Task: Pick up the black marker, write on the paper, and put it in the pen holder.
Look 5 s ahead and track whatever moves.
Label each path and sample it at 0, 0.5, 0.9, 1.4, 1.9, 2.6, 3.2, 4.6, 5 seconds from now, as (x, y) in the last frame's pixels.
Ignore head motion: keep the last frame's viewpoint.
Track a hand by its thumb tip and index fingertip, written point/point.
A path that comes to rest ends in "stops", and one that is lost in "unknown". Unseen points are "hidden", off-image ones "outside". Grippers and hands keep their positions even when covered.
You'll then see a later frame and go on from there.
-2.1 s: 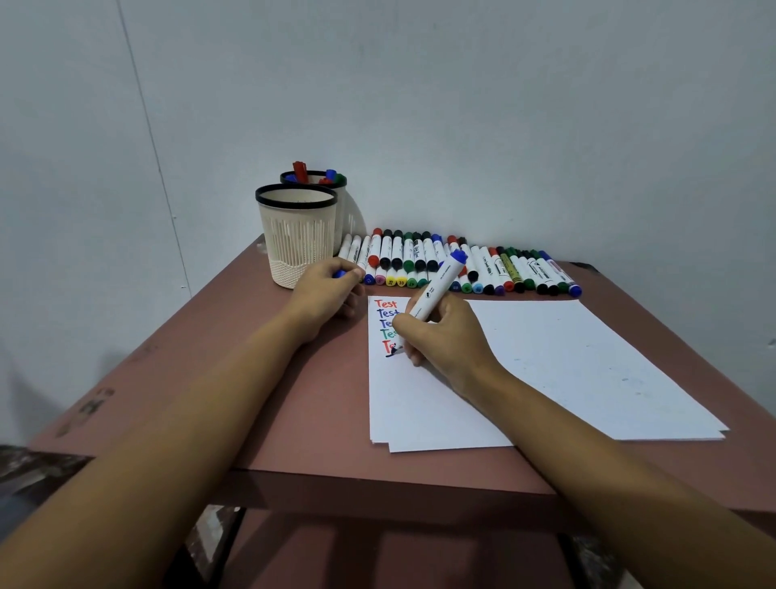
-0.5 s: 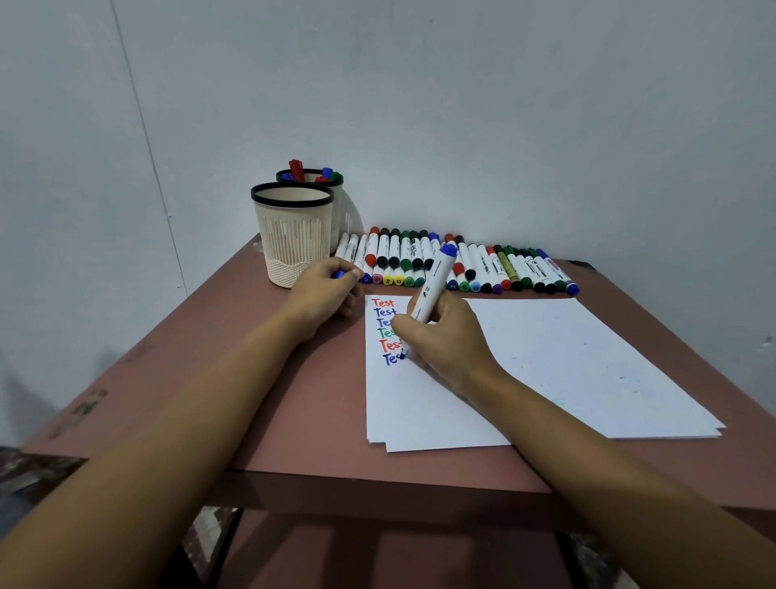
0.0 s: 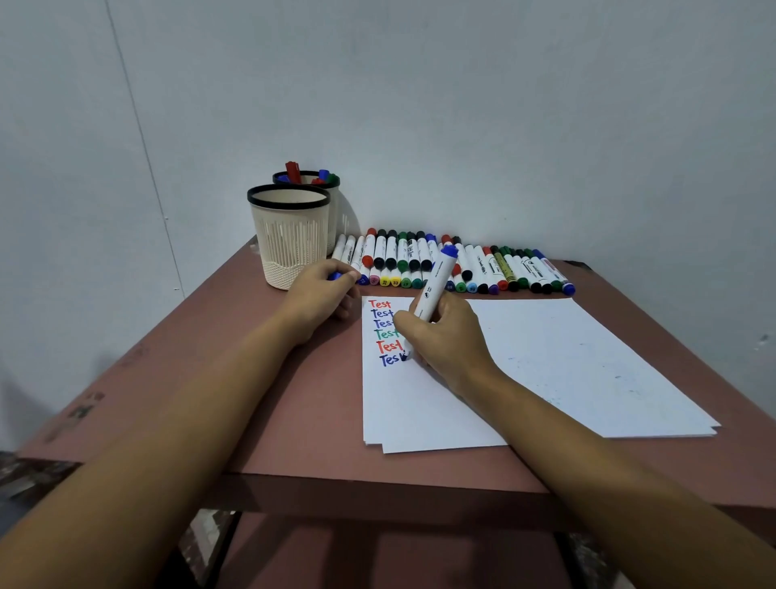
white marker with blue end: (430, 296) (440, 294) (480, 272) (464, 271) (446, 274) (447, 272) (383, 206) hidden (298, 178)
blue marker cap: (335, 277) (338, 277) (349, 270) (387, 292) (394, 283) (399, 285) (344, 182) hidden (296, 174)
left hand: (353, 271)/(360, 275) (354, 273)/(362, 277) (358, 270)/(380, 259) (398, 296)/(409, 253) (403, 288)/(404, 284) (407, 289)/(414, 292) (354, 187)/(352, 184) (342, 136)/(352, 130) (380, 291)/(382, 286)
right hand: (395, 312)/(408, 320) (404, 307)/(415, 315) (438, 277)/(443, 279) (424, 268)/(430, 270) (427, 259)/(419, 285) (424, 266)/(417, 280) (438, 291)/(435, 282) (423, 311)/(419, 299) (424, 313)/(421, 305)

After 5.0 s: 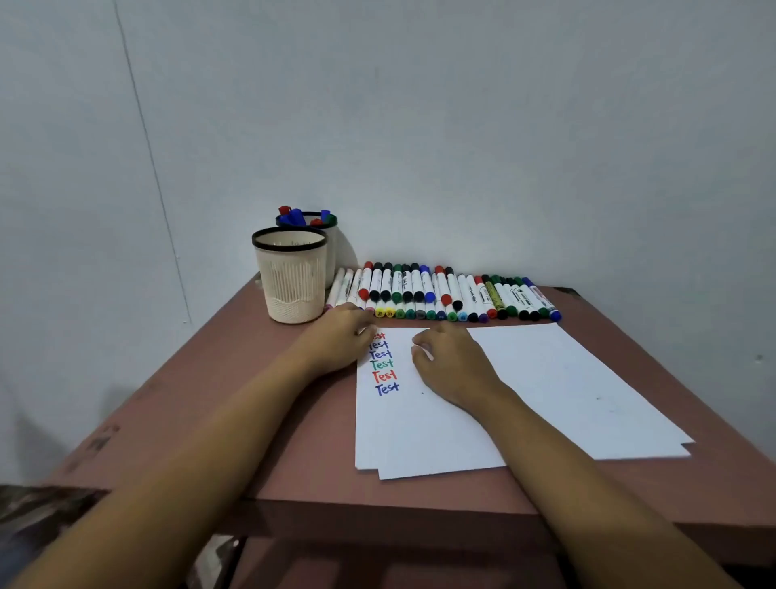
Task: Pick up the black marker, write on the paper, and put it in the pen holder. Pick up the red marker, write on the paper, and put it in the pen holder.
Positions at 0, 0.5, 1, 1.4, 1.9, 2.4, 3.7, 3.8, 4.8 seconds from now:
white marker with black end: (453, 288) (453, 288) (453, 288) (469, 259) (417, 303) (427, 303) (424, 328) (421, 329) (427, 326)
black marker cap: (457, 305) (454, 287) (450, 269) (447, 255) (419, 286) (386, 321) hidden hidden hidden
left hand: (375, 323)/(377, 318) (381, 331)/(379, 326) (383, 330)/(379, 325) (378, 319)/(376, 300) (382, 317)/(385, 299) (401, 320)/(399, 313) (343, 301)/(352, 307) stops
right hand: (416, 342)/(413, 334) (468, 292)/(469, 307) (464, 297)/(465, 304) (486, 258)/(487, 264) (453, 281)/(444, 295) (411, 296)/(405, 313) (385, 352)/(395, 358) (382, 352)/(393, 360) (389, 346)/(397, 355)

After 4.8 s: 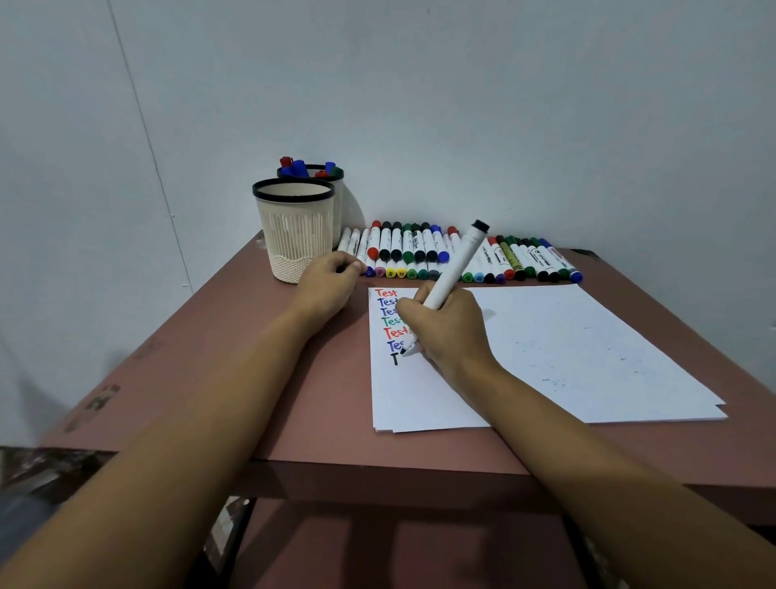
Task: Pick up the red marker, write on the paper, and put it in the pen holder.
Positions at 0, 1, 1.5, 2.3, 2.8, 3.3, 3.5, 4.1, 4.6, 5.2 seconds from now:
white marker with black end: (447, 282) (439, 283) (448, 281) (480, 280) (487, 242) (471, 251) (467, 252) (462, 255) (464, 257) (406, 231)
black marker cap: hidden hidden hidden hidden hidden (391, 277) (387, 277) (408, 270) (412, 268) (360, 204)
left hand: (354, 259)/(365, 267) (355, 260)/(365, 268) (356, 260)/(366, 268) (356, 257)/(362, 275) (370, 265)/(388, 262) (400, 279)/(407, 255) (404, 279)/(410, 255) (409, 268)/(410, 283) (413, 264)/(415, 275) (373, 206)/(369, 191)
right hand: (404, 305)/(414, 314) (400, 302)/(413, 312) (408, 299)/(421, 312) (432, 285)/(440, 293) (441, 241)/(443, 256) (431, 254)/(428, 258) (427, 254)/(424, 259) (423, 252)/(421, 262) (427, 252)/(422, 262) (454, 253)/(441, 274)

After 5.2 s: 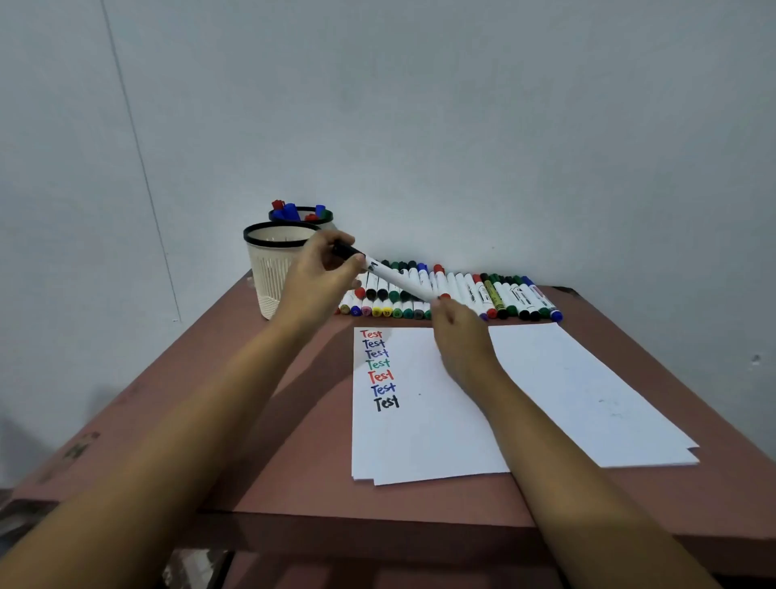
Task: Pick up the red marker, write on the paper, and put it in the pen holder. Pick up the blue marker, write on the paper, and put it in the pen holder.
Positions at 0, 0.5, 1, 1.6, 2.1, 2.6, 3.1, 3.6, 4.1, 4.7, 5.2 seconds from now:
white marker with black end: (390, 276) (284, 152) (298, 203) (304, 211) (309, 217) stops
black marker cap: (346, 251) (257, 106) (296, 174) (304, 194) (310, 212) stops
white marker with red end: (441, 282) (441, 282) (441, 282) (441, 282) (441, 282) (441, 282) (447, 270) (398, 316) (412, 312) stops
red marker cap: (445, 300) (445, 300) (445, 300) (445, 300) (445, 300) (439, 280) (433, 260) (360, 321) (363, 323) (368, 326) hidden
left hand: (357, 254)/(354, 240) (263, 115)/(261, 100) (290, 183)/(295, 170) (328, 196)/(333, 195) (357, 327)/(357, 325) (370, 333)/(364, 328) (369, 332)/(360, 328) (379, 331)/(375, 296) (394, 324)/(386, 316) (399, 322)/(381, 340) (400, 320)/(394, 320)
right hand: (436, 297)/(424, 316) (408, 334)/(408, 326) (407, 333)/(403, 318) (408, 334)/(405, 322) (407, 329)/(413, 341) (447, 292)/(457, 290) (465, 273)/(471, 278) (435, 302)/(436, 314) (408, 291)/(405, 312) (411, 286)/(400, 311) (403, 293)/(400, 308)

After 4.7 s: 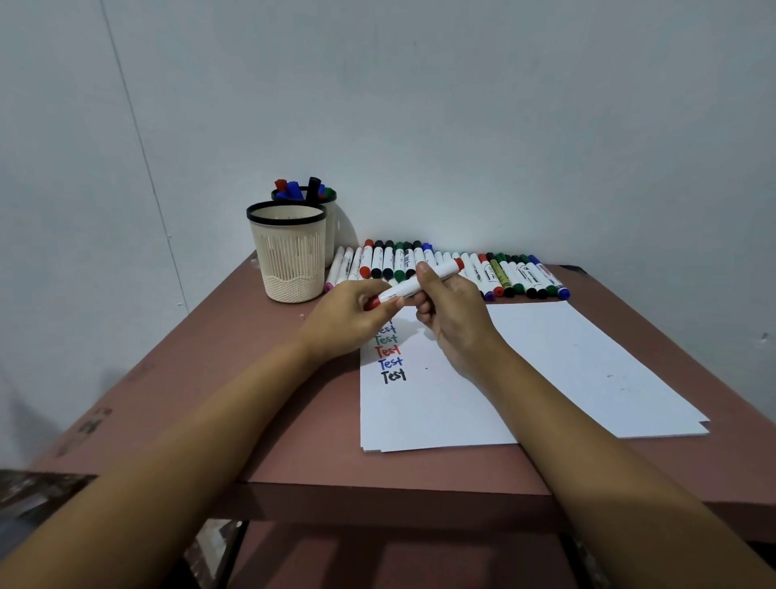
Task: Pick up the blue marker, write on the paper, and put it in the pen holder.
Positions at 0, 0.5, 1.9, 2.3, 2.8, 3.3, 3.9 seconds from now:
white marker with red end: (415, 283) (416, 282) (423, 327) (422, 327) (427, 327) (436, 322) (442, 322)
left hand: (405, 298)/(387, 316) (406, 295)/(400, 297) (377, 318)/(381, 311) (374, 313)/(377, 309) (321, 289)/(339, 277) (322, 290)/(345, 281) (324, 290)/(347, 284)
right hand: (417, 262)/(406, 287) (409, 269)/(406, 284) (385, 344)/(399, 349) (382, 343)/(397, 350) (394, 339)/(409, 351) (400, 330)/(413, 345) (408, 326)/(420, 344)

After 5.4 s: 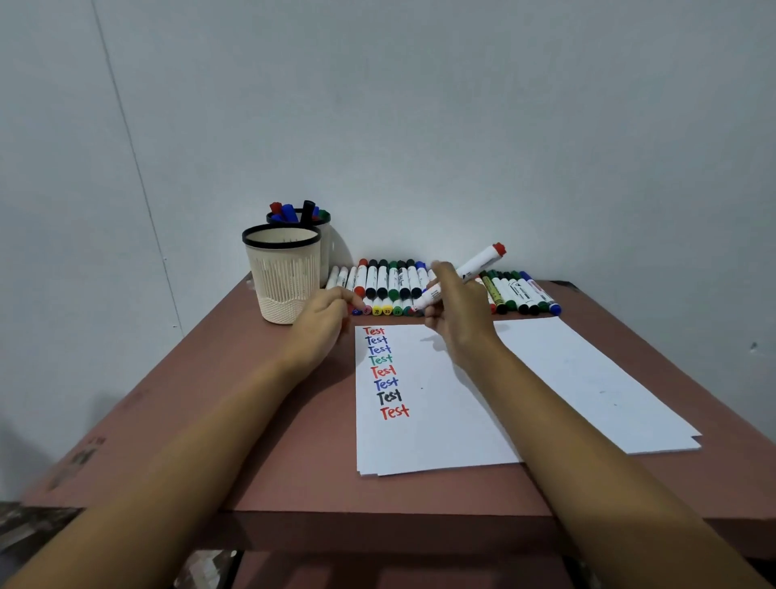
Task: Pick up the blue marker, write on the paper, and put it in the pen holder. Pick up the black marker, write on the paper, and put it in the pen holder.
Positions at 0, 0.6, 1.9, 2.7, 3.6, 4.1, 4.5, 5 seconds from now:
white marker with red end: (461, 274) (436, 290) (423, 294) (312, 190) (298, 207) (291, 215) stops
red marker cap: hidden (372, 320) (375, 315) (291, 165) (290, 197) (290, 212) stops
left hand: (338, 307)/(364, 309) (379, 324)/(384, 292) (381, 321)/(387, 326) (302, 173)/(298, 166) (284, 198)/(295, 200) (347, 250)/(357, 241) (366, 323)/(369, 319) (365, 325)/(369, 317)
right hand: (428, 264)/(428, 285) (408, 291)/(402, 298) (393, 295)/(395, 301) (407, 325)/(404, 323) (399, 329)/(399, 318) (402, 331)/(402, 323) (403, 317)/(407, 327) (431, 282)/(435, 291)

